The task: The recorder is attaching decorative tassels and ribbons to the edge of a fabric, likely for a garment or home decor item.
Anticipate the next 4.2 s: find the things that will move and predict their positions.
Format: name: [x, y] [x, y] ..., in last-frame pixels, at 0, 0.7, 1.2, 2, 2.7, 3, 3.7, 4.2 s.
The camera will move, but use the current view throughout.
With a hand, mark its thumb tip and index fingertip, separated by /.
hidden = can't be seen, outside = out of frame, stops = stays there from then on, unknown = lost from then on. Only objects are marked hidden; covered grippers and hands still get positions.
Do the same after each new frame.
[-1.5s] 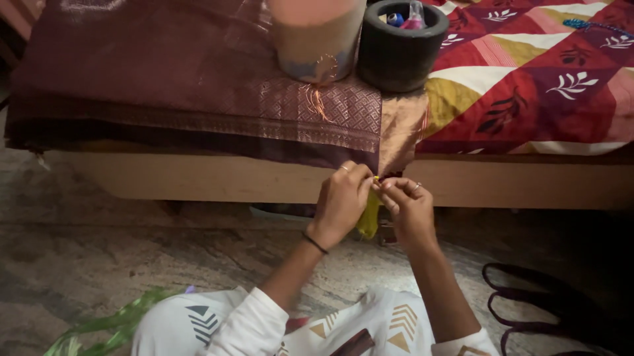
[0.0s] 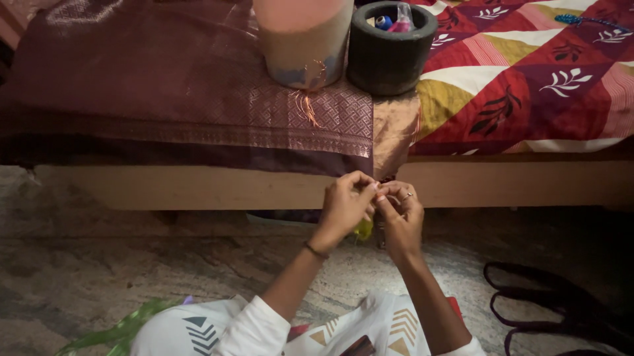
yellow-green thread tassel: [366, 223] [369, 215] [365, 215] [373, 209] [381, 217] [374, 214] [381, 217] [377, 211]
left hand: [372, 182]/[371, 185] [368, 179]/[367, 177] [368, 180]/[363, 177] [365, 175]/[360, 175] [382, 173]/[382, 189] [366, 165]/[378, 176] [363, 168]/[382, 173] [363, 172]/[382, 178]
right hand: [380, 195]/[380, 197] [379, 184]/[376, 173] [375, 181]/[375, 173] [393, 179]/[394, 176] [395, 175]/[394, 178] [395, 180]/[396, 175] [389, 195]/[389, 194] [392, 198]/[391, 189]

